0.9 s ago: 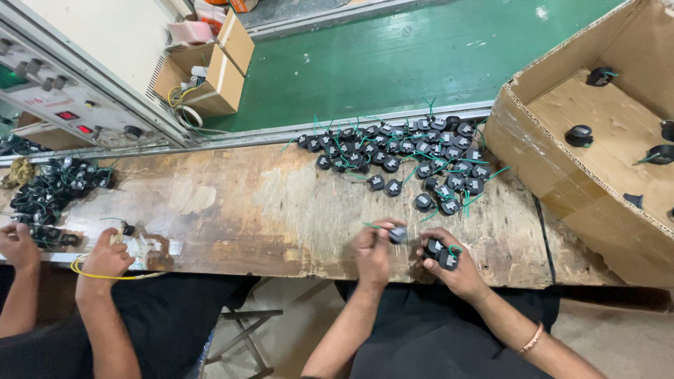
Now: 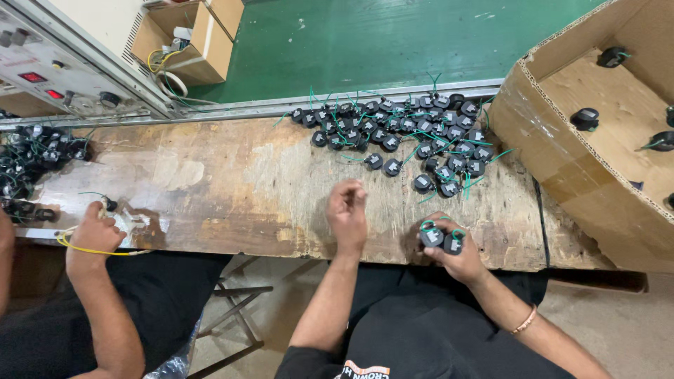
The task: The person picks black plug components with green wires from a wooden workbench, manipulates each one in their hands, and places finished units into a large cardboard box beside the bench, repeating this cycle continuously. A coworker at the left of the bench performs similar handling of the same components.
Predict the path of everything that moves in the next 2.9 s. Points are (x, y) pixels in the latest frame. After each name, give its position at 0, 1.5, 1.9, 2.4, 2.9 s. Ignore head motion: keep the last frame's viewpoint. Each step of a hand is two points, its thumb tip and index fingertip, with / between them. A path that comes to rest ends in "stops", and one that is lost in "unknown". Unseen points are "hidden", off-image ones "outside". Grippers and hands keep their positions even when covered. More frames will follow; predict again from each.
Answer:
bunch of black plugs with green wires: (451, 242) (455, 236) (455, 221) (458, 218) (455, 223)
black plug with green wire: (373, 161) (423, 246) (436, 226) (439, 216) (433, 218)
black plug with green wire: (392, 167) (392, 167) (398, 191) (407, 223) (429, 233)
left hand: (364, 188)/(361, 186) (424, 237)/(422, 222) (412, 178)/(410, 163) (413, 217)/(410, 206) (426, 233)/(425, 225)
right hand: (425, 251)/(423, 230) (434, 245)/(432, 223) (452, 227)/(442, 208) (456, 230)/(455, 207) (439, 239)/(445, 211)

